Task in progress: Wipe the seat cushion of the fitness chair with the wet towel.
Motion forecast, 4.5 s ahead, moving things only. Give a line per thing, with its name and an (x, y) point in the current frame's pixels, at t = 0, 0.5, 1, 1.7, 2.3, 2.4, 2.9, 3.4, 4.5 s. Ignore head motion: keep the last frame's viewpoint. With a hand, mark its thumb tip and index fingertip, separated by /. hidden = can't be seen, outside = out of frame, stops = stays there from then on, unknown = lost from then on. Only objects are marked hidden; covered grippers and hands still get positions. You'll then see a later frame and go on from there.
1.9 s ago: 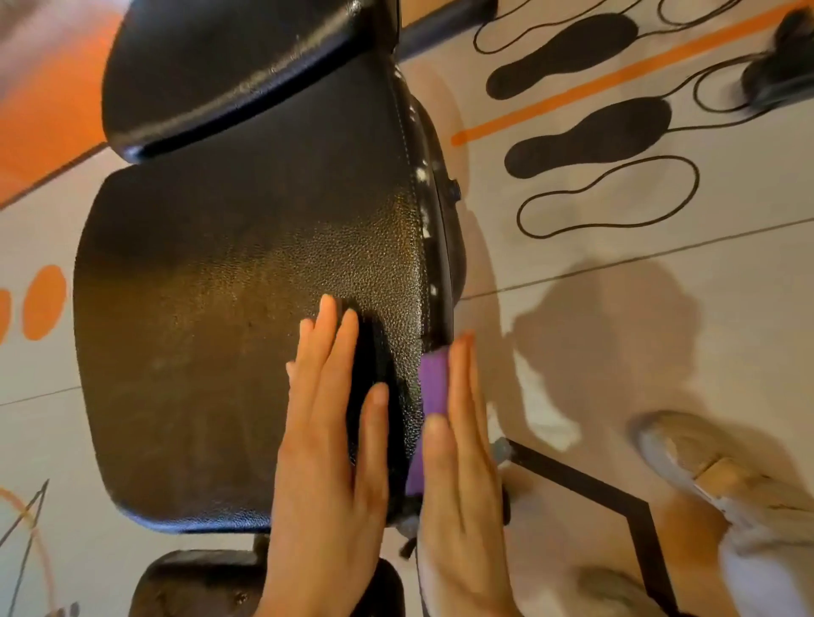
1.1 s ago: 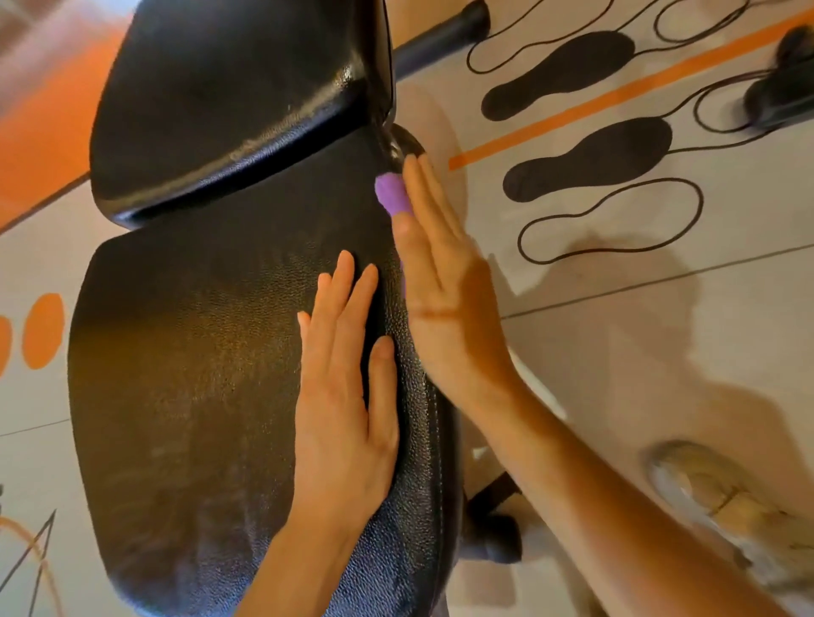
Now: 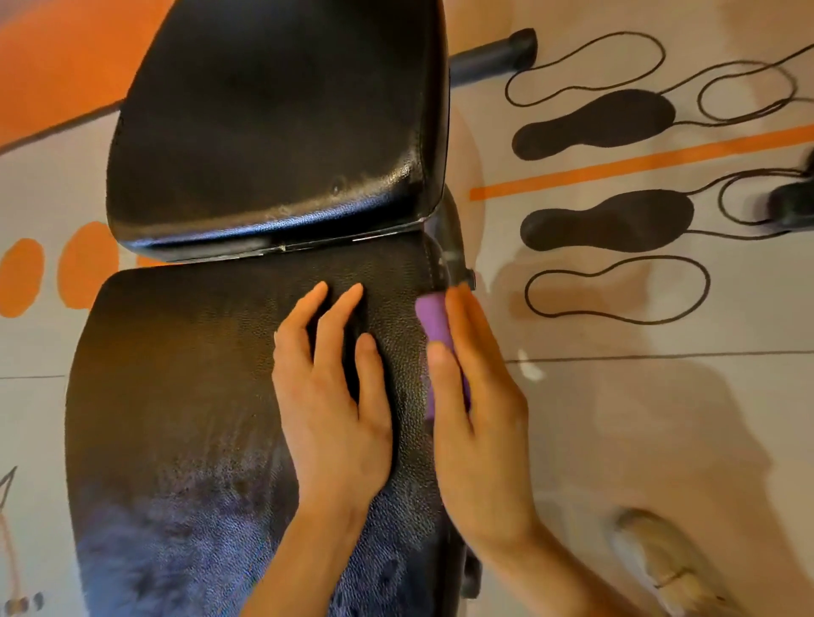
purple towel with black trim: (436, 341) (428, 265) (423, 268) (367, 505) (186, 408) (160, 390) (47, 301) (57, 345) (78, 314)
left hand: (362, 335)/(353, 289) (361, 335)/(356, 285) (361, 334)/(353, 286) (225, 553)/(218, 487) (87, 576)/(77, 524) (86, 558)/(78, 511) (38, 484)/(28, 463) (47, 478)/(101, 457) (34, 481)/(102, 466)
right hand: (435, 338)/(432, 288) (431, 254)/(433, 223) (418, 268)/(428, 224) (350, 515)/(352, 410) (174, 422)/(165, 351) (147, 402)/(138, 338) (42, 309)/(18, 272) (32, 379)/(82, 375) (53, 316)/(92, 326)

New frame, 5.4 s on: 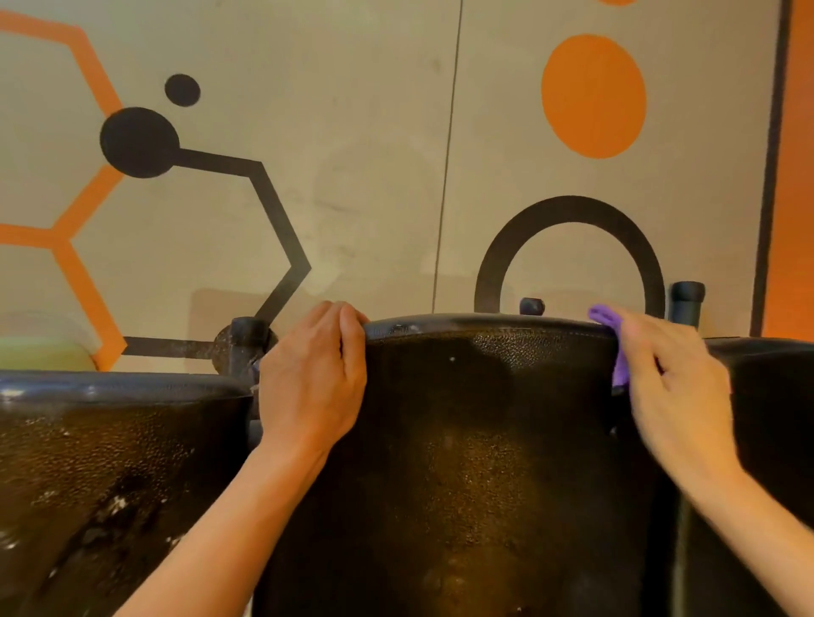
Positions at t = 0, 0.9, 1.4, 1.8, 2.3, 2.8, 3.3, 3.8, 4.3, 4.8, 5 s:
purple towel with black trim: (617, 341) (544, 325) (527, 320) (385, 318) (323, 366) (302, 591) (304, 602) outside outside outside outside
left hand: (345, 307)/(364, 332) (339, 304)/(359, 334) (268, 329)/(289, 323) (200, 375)/(220, 344) (170, 437)/(177, 365) (135, 513)/(151, 426) (135, 524)/(155, 434) (141, 607)/(163, 506) (138, 597)/(161, 510) (140, 608)/(169, 511) (139, 614)/(170, 512)
right hand: (635, 320)/(609, 298) (564, 293)/(538, 323) (509, 287)/(493, 325) (373, 305)/(393, 327) (267, 407)/(271, 369) outside/(239, 603) outside/(246, 579) outside/(262, 613) outside/(310, 613) outside outside

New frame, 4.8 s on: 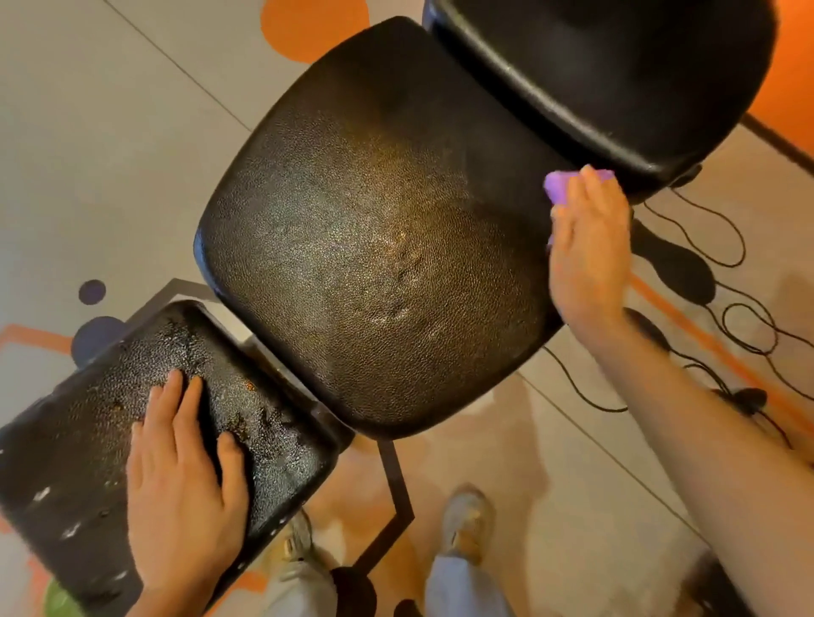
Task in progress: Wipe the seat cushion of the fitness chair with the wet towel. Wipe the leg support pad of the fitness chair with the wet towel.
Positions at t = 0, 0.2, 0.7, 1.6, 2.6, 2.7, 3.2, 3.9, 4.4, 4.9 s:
purple towel with black trim: (572, 191) (391, 359) (430, 361) (226, 349) (160, 296) (155, 303) (270, 423) (269, 420) (269, 434) (238, 450)
left hand: (226, 433)/(195, 378) (227, 434)/(195, 378) (221, 433)/(188, 382) (174, 430)/(152, 371) (174, 427)/(154, 368) (176, 429)/(152, 369) (155, 431)/(153, 376) (135, 444)/(155, 385) (124, 440)/(153, 386) (117, 439)/(150, 388)
right hand: (567, 204)/(573, 183) (402, 387)/(392, 348) (427, 394)/(433, 356) (217, 366)/(229, 344) (150, 300)/(161, 285) (144, 316)/(150, 293) (250, 422)/(287, 391) (230, 442)/(286, 395) (230, 459)/(281, 419) (185, 467)/(230, 413)

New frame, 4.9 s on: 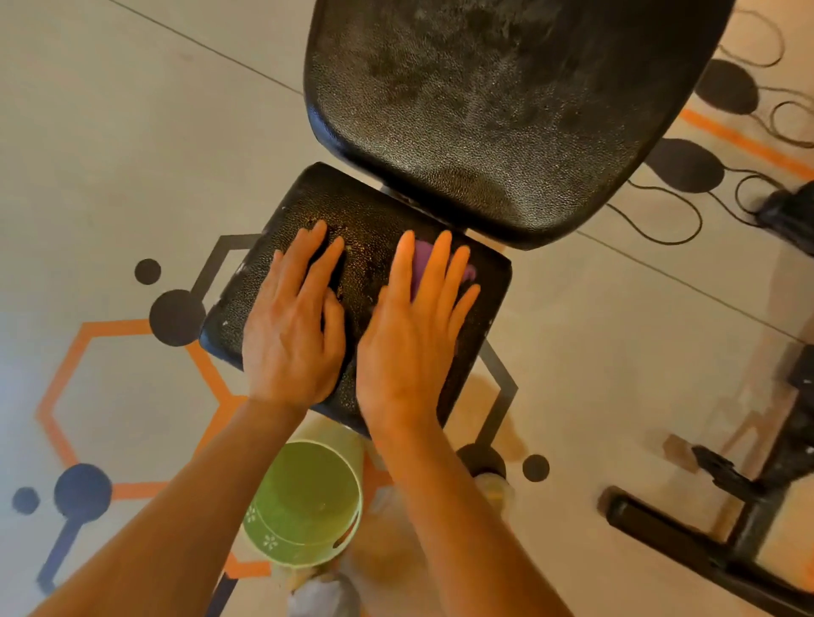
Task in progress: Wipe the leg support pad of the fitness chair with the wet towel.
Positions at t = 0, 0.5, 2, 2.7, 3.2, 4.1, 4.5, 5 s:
purple towel with black trim: (434, 267) (403, 319) (336, 276) (286, 289) (255, 290) (260, 238) (252, 249) (256, 220)
left hand: (325, 282)/(330, 238) (330, 281)/(337, 238) (276, 294)/(297, 245) (226, 291)/(223, 245) (219, 297)/(230, 257) (200, 324)/(194, 282) (201, 324)/(192, 279) (170, 360)/(171, 310)
right hand: (389, 298)/(415, 236) (370, 348)/(394, 293) (315, 288)/(339, 239) (261, 314)/(279, 255) (239, 317)/(247, 263) (245, 231)/(261, 246) (239, 243)/(247, 245) (251, 207)/(256, 221)

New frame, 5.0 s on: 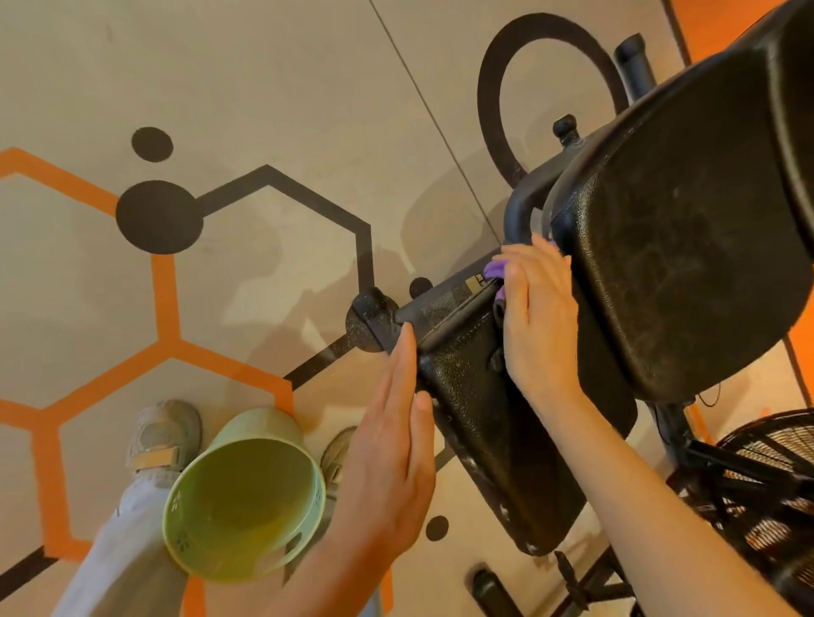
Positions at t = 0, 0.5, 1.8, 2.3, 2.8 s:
purple towel with black trim: (506, 274) (477, 307) hidden hidden (467, 472)
left hand: (427, 393)/(411, 323) (411, 409)/(410, 341) unknown
right hand: (522, 267)/(493, 268) (473, 312)/(451, 292) unknown

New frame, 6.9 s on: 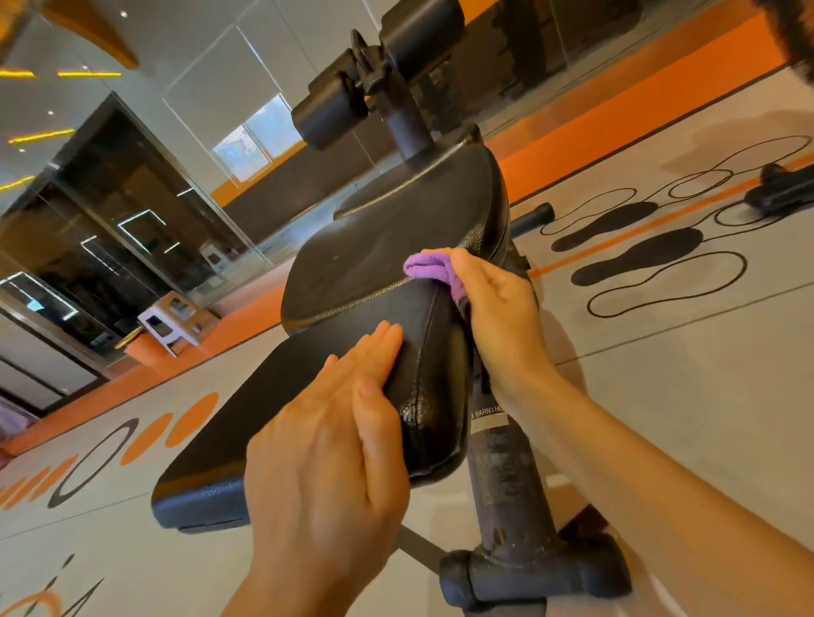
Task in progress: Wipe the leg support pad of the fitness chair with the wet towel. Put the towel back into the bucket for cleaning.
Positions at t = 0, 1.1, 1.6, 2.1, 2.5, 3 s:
purple towel with black trim: (441, 272) (415, 314) (350, 603) hidden hidden hidden
left hand: (363, 376)/(398, 321) (378, 372)/(403, 347) unknown
right hand: (461, 267)/(414, 279) (416, 313)/(403, 294) (402, 466)/(374, 453) unknown

